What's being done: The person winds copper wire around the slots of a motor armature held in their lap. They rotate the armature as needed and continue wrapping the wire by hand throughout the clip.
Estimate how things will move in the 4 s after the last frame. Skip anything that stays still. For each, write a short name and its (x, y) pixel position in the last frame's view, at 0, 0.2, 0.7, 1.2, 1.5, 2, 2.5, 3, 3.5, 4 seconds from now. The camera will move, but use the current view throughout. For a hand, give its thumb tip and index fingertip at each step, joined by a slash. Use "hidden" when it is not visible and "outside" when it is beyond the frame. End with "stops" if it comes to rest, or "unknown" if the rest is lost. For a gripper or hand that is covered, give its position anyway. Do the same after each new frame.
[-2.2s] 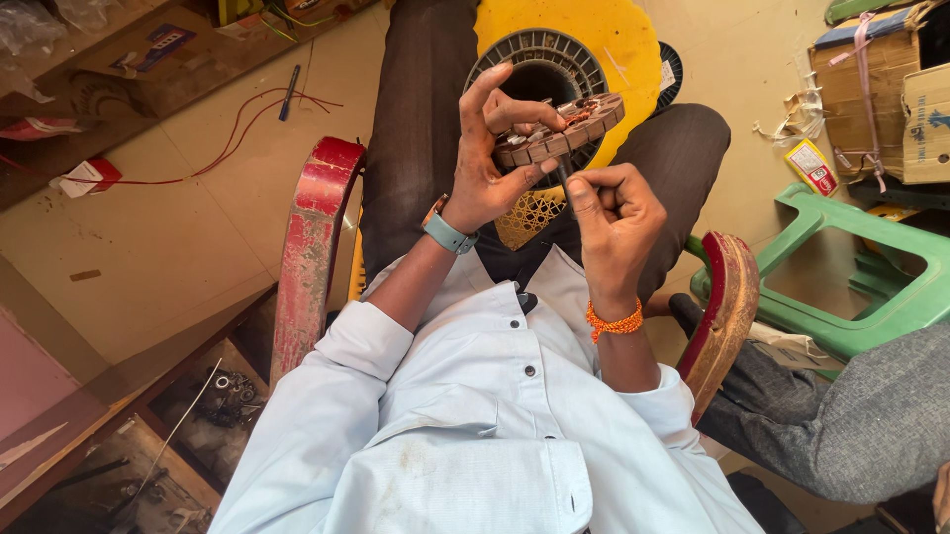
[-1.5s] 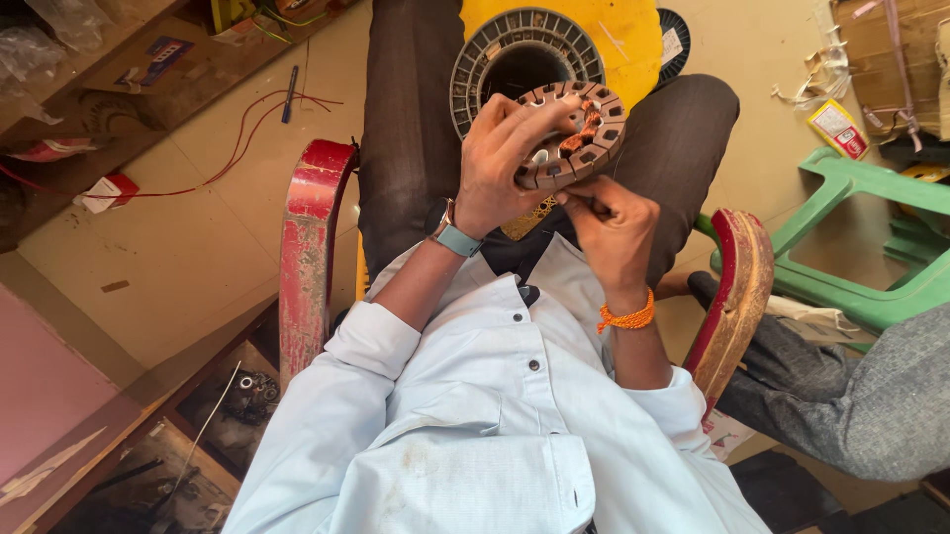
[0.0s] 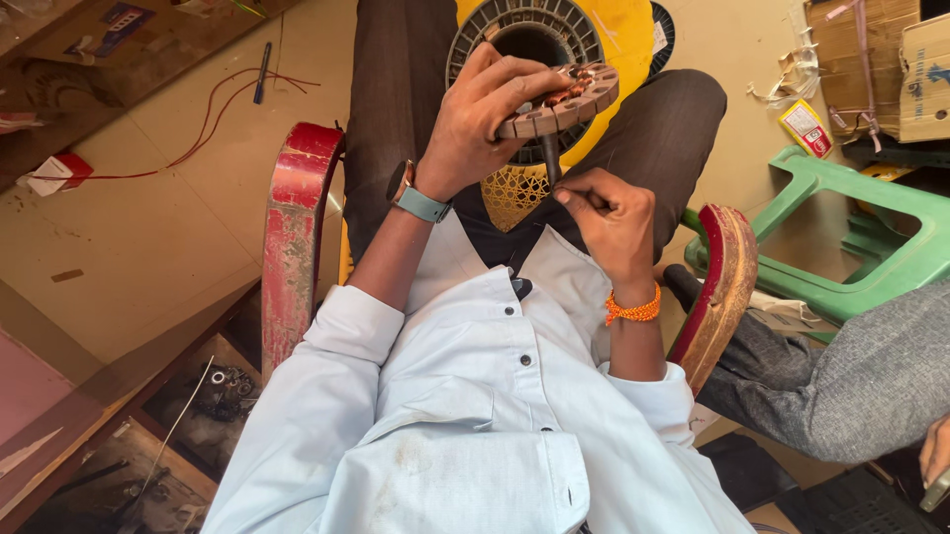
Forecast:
round slotted motor armature: (558, 101) (559, 112) (558, 112) (552, 107) (554, 109) (551, 111) (545, 108) (546, 116) (557, 117) (563, 118)
thin copper wire strand: (555, 184) (553, 184) (604, 176) (598, 123) (594, 134) (566, 54) (578, 76) (590, 99) (582, 187) (587, 176)
left hand: (542, 117)/(563, 75) (544, 139)/(568, 89) (537, 146)/(548, 110) (546, 137)/(548, 128) (545, 140)/(549, 126) (540, 131)/(549, 122) (558, 157)/(501, 82) (548, 173)/(491, 32) (558, 189)/(527, 62) (564, 151)/(566, 76)
right hand: (557, 193)/(561, 189) (557, 192)/(560, 189) (596, 169)/(602, 164) (609, 128)/(622, 125) (605, 119)/(622, 116) (570, 47)/(577, 47) unknown

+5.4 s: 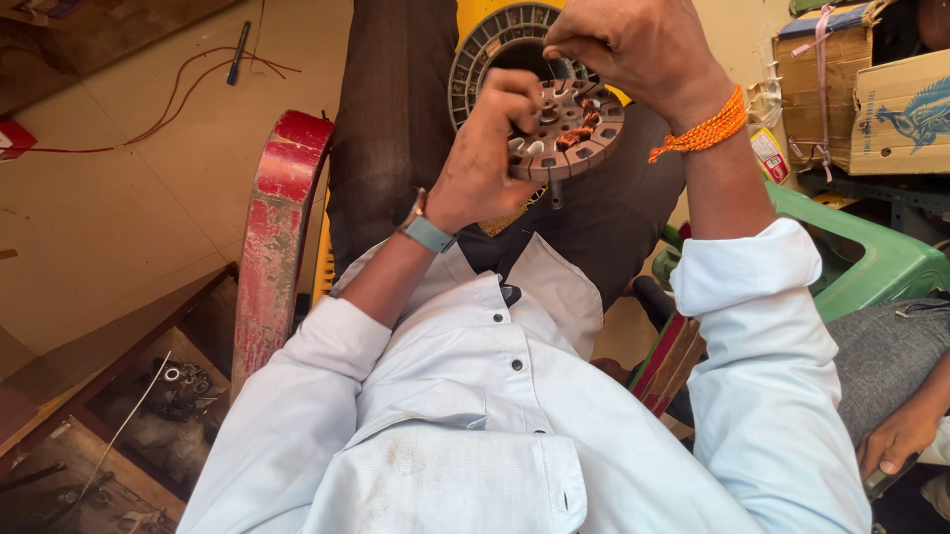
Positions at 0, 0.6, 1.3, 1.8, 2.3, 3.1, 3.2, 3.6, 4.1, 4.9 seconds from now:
thin copper wire strand: (546, 59) (591, 159) (596, 176) (602, 152) (549, 75) (575, 164) (563, 181) (570, 188) (609, 159) (550, 60)
left hand: (547, 164)/(535, 122) (549, 178)/(525, 85) (544, 153)/(562, 118) (551, 151)/(557, 127) (548, 183)/(530, 138) (552, 135)/(528, 77) (552, 135)/(527, 85) (570, 198)/(576, 101) (536, 154)/(554, 134) (548, 166)/(512, 101)
right hand: (546, 40)/(558, 35) (584, 140)/(595, 142) (598, 172)/(601, 173) (614, 138)/(628, 133) (567, 79)/(572, 78) (577, 153)/(587, 154) (576, 172)/(584, 173) (568, 193)/(572, 204) (617, 159)/(631, 165) (572, 58)/(586, 58)

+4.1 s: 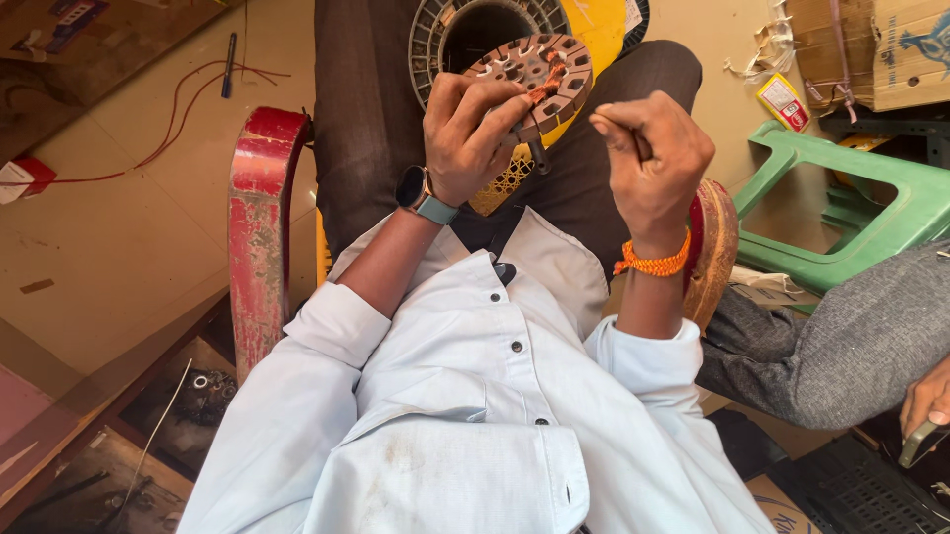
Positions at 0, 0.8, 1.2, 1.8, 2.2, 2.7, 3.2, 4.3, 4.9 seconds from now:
thin copper wire strand: (586, 117) (506, 18) (539, 86) (547, 158) (559, 160) (580, 108) (533, 45) (531, 157) (570, 114)
left hand: (511, 122)/(522, 97) (517, 130)/(469, 66) (512, 107)/(481, 8) (514, 96)/(526, 66) (548, 124)/(550, 53) (518, 117)/(534, 95) (527, 132)/(521, 102) (531, 126)/(516, 68) (525, 112)/(528, 98)
right hand: (594, 116)/(610, 120) (528, 12)/(542, 10) (534, 84)/(553, 85) (548, 166)/(551, 176) (568, 154)/(569, 162) (592, 104)/(604, 106) (543, 45)/(547, 40) (540, 157)/(552, 177) (573, 117)/(596, 118)

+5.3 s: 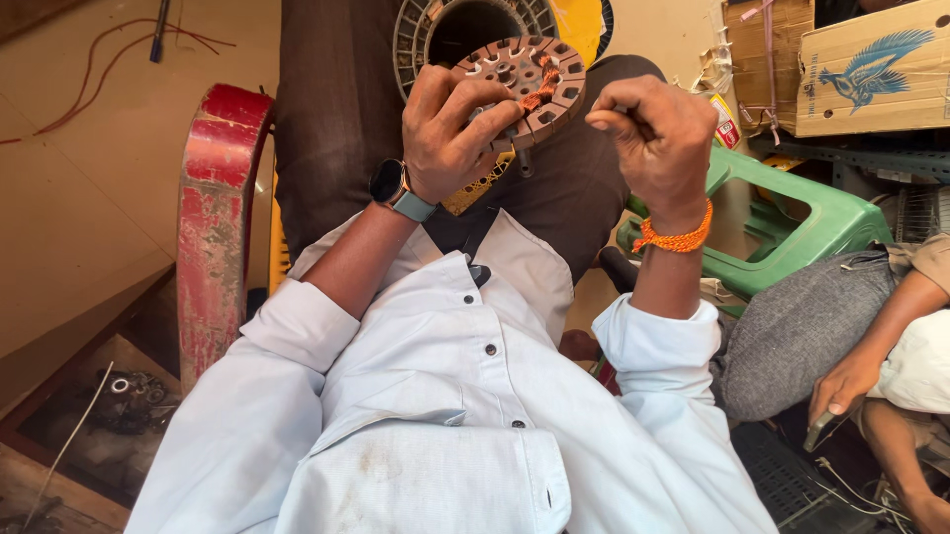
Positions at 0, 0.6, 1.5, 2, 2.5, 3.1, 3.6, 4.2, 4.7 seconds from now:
round slotted motor armature: (518, 90) (519, 92) (514, 88) (516, 97) (527, 91) (538, 94) (529, 89) (509, 74) (508, 77)
thin copper wire strand: (582, 119) (569, 106) (506, 11) (516, 23) (547, 118) (540, 157) (580, 141) (556, 90) (506, 23)
left hand: (494, 118)/(510, 106) (509, 116)/(502, 103) (507, 138)/(464, 74) (528, 95)/outside (528, 101)/(522, 49) (540, 158)/(545, 79) (522, 124)/(535, 99) (489, 102)/(510, 65) (487, 111)/(494, 78)
right hand: (581, 98)/(609, 96) (570, 101)/(593, 91) (502, 6)/outside (525, 12)/outside (556, 103)/(566, 102) (546, 164)/(547, 176) (584, 138)/(593, 144) (568, 66)/(583, 67) (515, 10)/(515, 11)

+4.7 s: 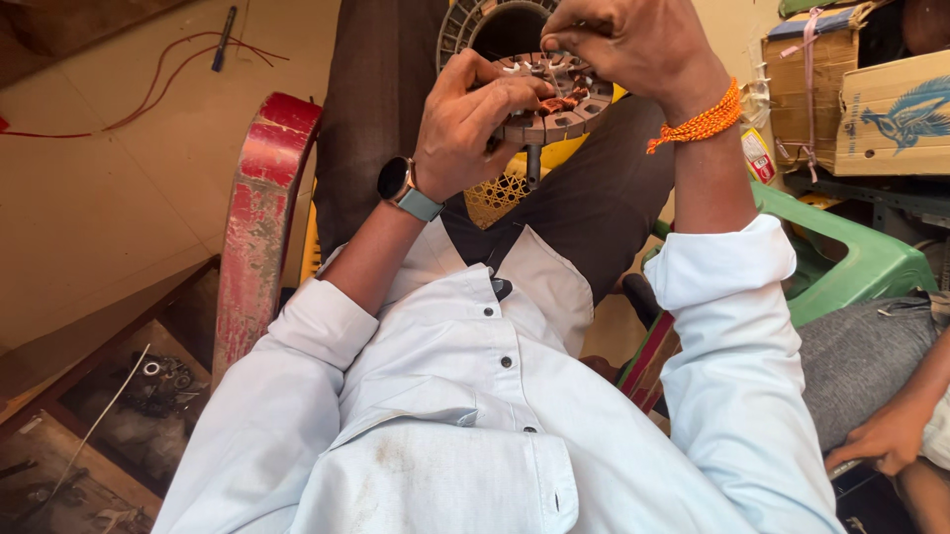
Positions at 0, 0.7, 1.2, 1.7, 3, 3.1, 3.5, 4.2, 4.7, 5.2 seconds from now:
thin copper wire strand: (545, 49) (541, 37) (554, 165) (533, 188) (595, 105) (590, 81) (540, 42) (572, 131) (552, 173) (611, 133)
left hand: (521, 130)/(530, 99) (540, 81)/outside (536, 91)/(546, 64) (541, 102)/(549, 73) (541, 116)/(549, 108) (538, 118)/(546, 107) (534, 131)/(515, 88) (540, 90)/(545, 36) (551, 154)/(553, 70) (533, 119)/(556, 99)
right hand: (555, 38)/(554, 38) (565, 48)/(570, 45) (568, 161)/(576, 163) (537, 195)/(541, 197) (612, 85)/(613, 83) (599, 64)/(602, 69) (552, 29)/(559, 27) (575, 114)/(583, 118) (555, 178)/(557, 187) (615, 140)/(630, 146)

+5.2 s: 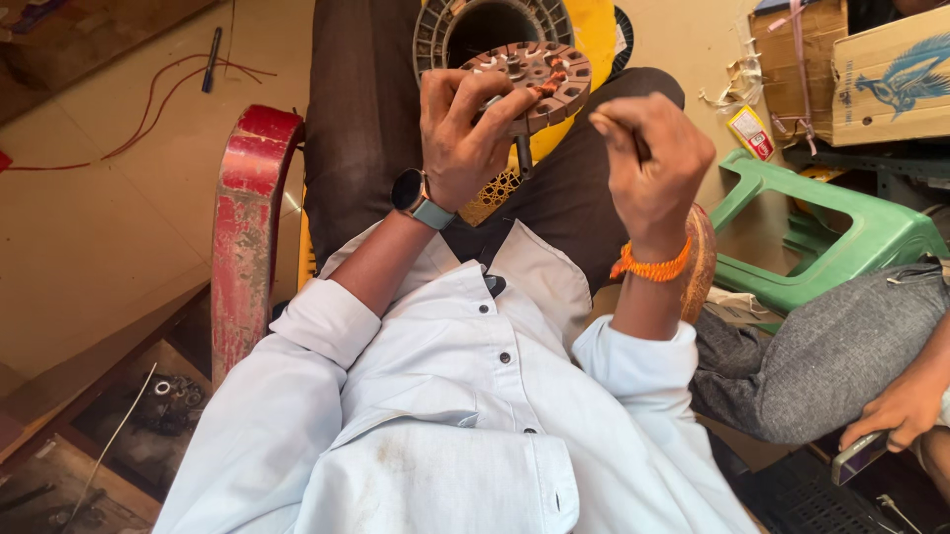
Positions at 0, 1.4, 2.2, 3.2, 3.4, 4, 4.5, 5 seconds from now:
thin copper wire strand: (586, 117) outside (521, 164) (568, 122) (565, 77) (570, 59) (575, 41) (521, 172)
left hand: (509, 111)/(528, 88) (507, 95)/(486, 14) (537, 122)/(529, 65) (515, 124)/(524, 104) (519, 123)/(521, 115) (524, 156)/(507, 106) (538, 95)/(527, 19) (529, 109)/(537, 53)
right hand: (591, 124)/(606, 129) outside (526, 169)/(535, 180) (583, 107)/(607, 112) (571, 75)/(592, 77) unknown

